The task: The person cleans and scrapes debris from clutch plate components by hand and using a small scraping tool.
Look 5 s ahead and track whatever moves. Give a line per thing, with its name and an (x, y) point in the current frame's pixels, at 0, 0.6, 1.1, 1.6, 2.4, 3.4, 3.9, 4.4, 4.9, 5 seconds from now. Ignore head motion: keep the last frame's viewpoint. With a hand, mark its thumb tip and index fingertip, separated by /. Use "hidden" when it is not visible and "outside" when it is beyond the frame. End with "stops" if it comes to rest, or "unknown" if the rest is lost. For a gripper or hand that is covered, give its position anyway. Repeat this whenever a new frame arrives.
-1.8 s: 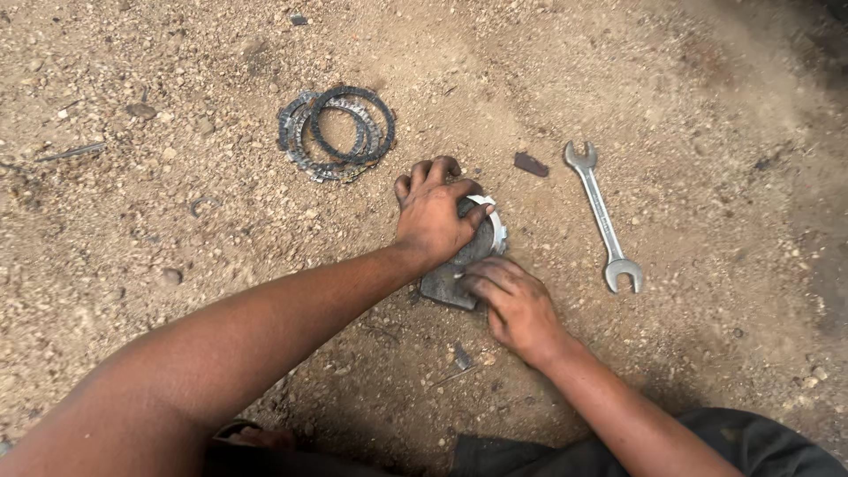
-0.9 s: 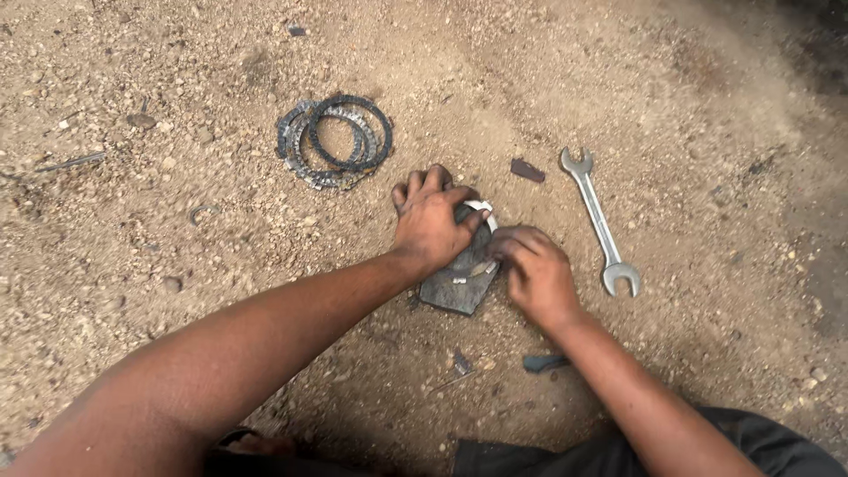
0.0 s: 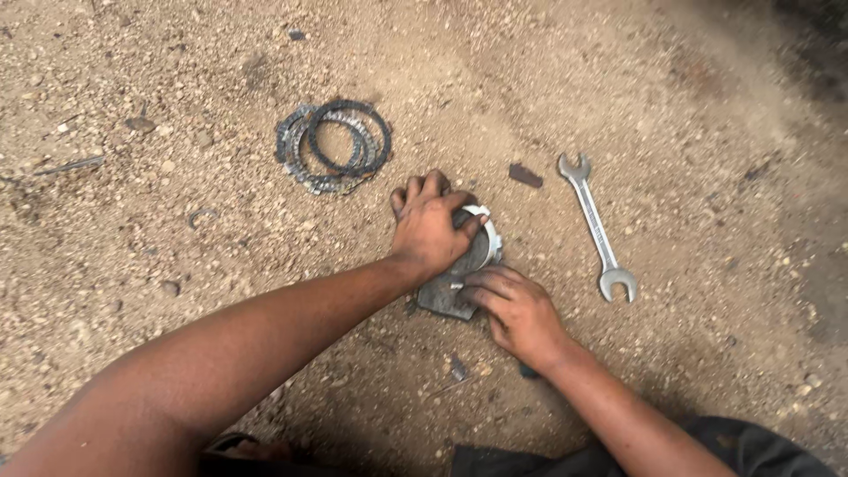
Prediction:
dark folded sandpaper strip: (474, 281) (489, 256) (550, 228) (483, 261) (476, 265) (488, 255) (489, 255) (494, 256) (484, 261) (493, 252)
left hand: (483, 225)/(473, 203) (482, 223)/(472, 206) (486, 223)/(473, 204) (481, 232)/(484, 218) stops
right hand: (494, 308)/(469, 294) (512, 279)/(488, 265) (550, 231)/(537, 226) (508, 278)/(481, 266) (503, 284)/(475, 271) (508, 285)/(488, 260) (506, 273)/(486, 261) (507, 274)/(491, 261) (508, 283)/(485, 263) (508, 276)/(490, 259)

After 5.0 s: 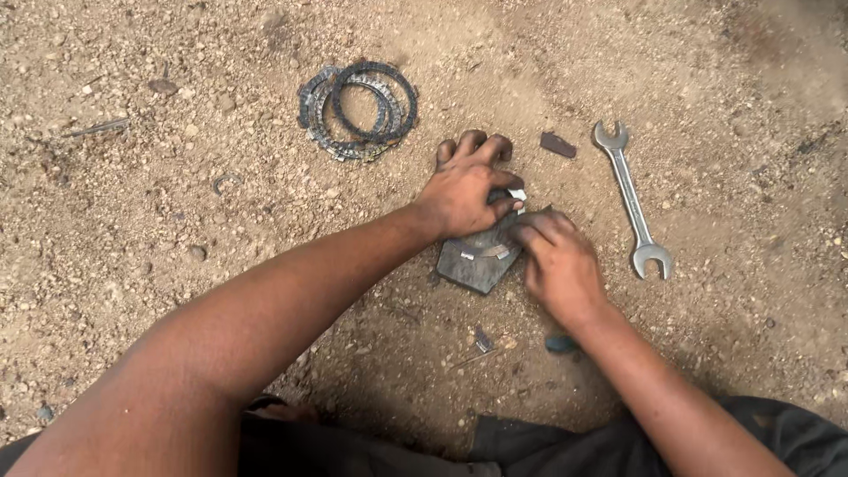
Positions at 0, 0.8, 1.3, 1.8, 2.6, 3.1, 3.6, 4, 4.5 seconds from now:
dark folded sandpaper strip: (521, 227) (533, 225) (501, 246) (482, 261) (525, 229) (511, 230) (491, 249) (509, 226) (603, 191)
right hand: (535, 252)/(517, 233) (544, 243)/(519, 230) (515, 271)/(490, 256) (493, 286)/(473, 270) (534, 250)/(511, 230) (526, 245)/(501, 235) (509, 270)/(486, 258) (517, 249)/(501, 235) (594, 193)/(587, 183)

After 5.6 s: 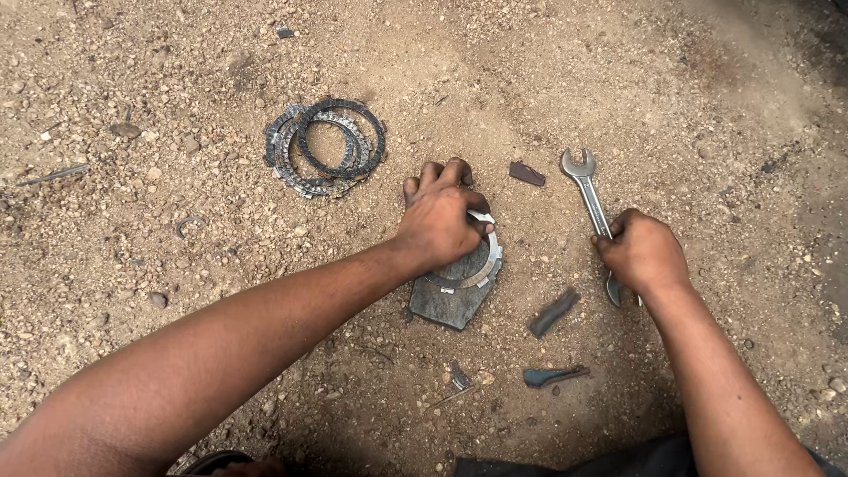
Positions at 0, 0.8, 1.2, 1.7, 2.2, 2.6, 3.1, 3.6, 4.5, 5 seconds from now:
silver open-end wrench: (600, 224) (601, 300) (578, 284) (570, 289) (567, 300) (583, 283) (584, 290) (585, 294) (579, 283) (586, 292)
right hand: (592, 244)/(614, 241) (591, 306)/(596, 290) (543, 279)/(574, 274) (539, 282)/(560, 278) (535, 291)/(558, 294) (541, 284)/(559, 283) (542, 285)/(555, 303) (544, 290)/(570, 311) (551, 267)/(556, 277) (557, 276)/(567, 278)

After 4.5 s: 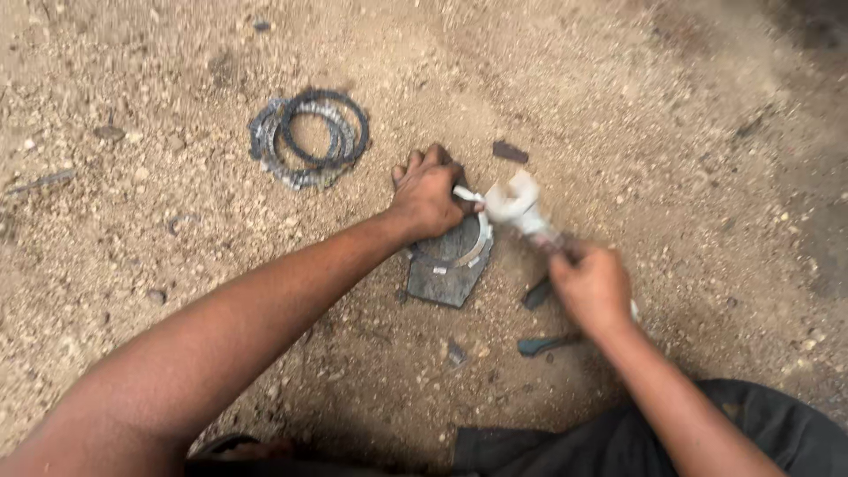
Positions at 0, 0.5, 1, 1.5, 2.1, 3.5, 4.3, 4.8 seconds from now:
silver open-end wrench: (567, 253) (574, 261) (573, 266) (572, 261) (598, 209) (604, 217) stops
dark folded sandpaper strip: (538, 293) (538, 293) (538, 293) (538, 293) (538, 293) (504, 251) stops
right hand: (540, 240)/(546, 250) (546, 248)/(557, 250) (541, 250)/(554, 269) (542, 252)/(550, 262) (566, 279)/(565, 254) (490, 254)/(494, 256) stops

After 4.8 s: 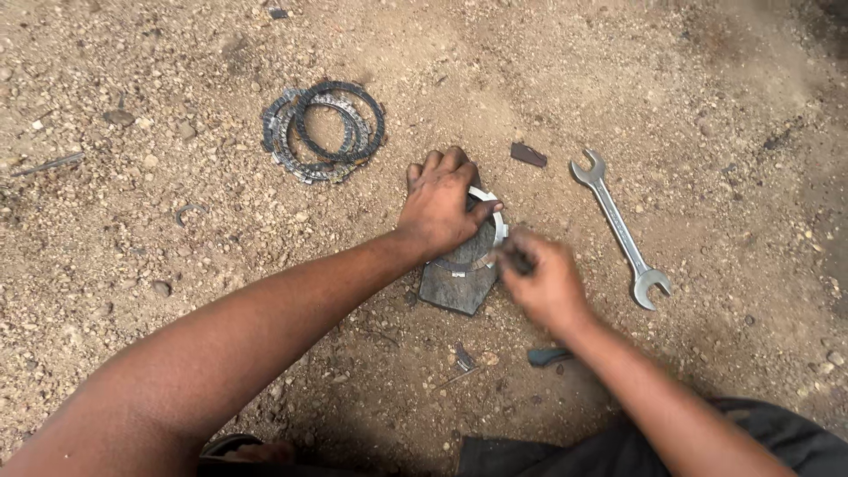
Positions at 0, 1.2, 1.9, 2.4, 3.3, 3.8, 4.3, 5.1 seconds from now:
dark folded sandpaper strip: (517, 258) (522, 244) (505, 275) (505, 274) (520, 253) (514, 260) (507, 265) (521, 252)
right hand: (500, 258)/(500, 261) (500, 242)/(503, 245) (486, 275)/(482, 266) (494, 275)/(492, 270) (501, 249)/(504, 256) (493, 260)/(498, 253) (483, 262)/(493, 271) (499, 249)/(506, 253)

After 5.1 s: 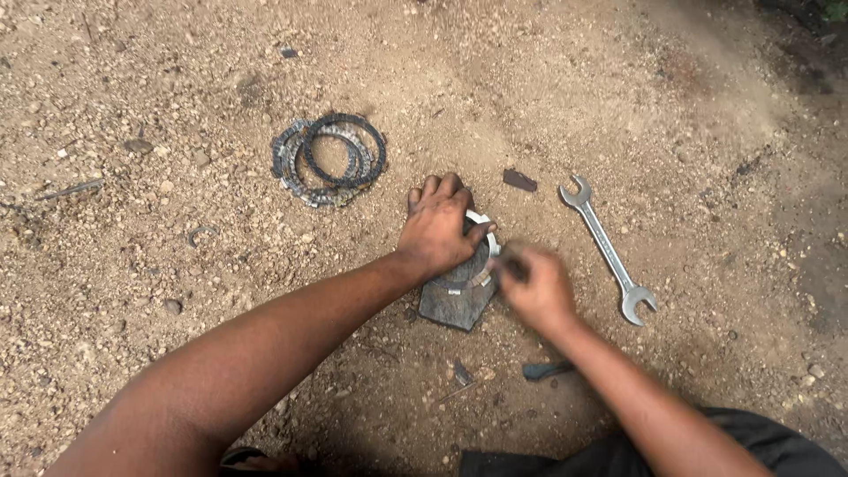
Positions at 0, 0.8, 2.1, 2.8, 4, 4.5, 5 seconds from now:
dark folded sandpaper strip: (513, 268) (518, 259) (518, 259) (495, 286) (507, 253) (513, 255) (514, 260)
left hand: (490, 233)/(463, 212) (489, 232)/(462, 208) (488, 230)/(464, 205) (487, 228)/(462, 203) (491, 232)/(461, 198) (491, 234)/(463, 194) (494, 231)/(465, 188)
right hand: (492, 265)/(498, 269) (498, 256)/(505, 265) (496, 253)/(500, 260) (483, 280)/(485, 267) (498, 249)/(496, 242) (497, 252)/(502, 260) (496, 256)/(498, 257)

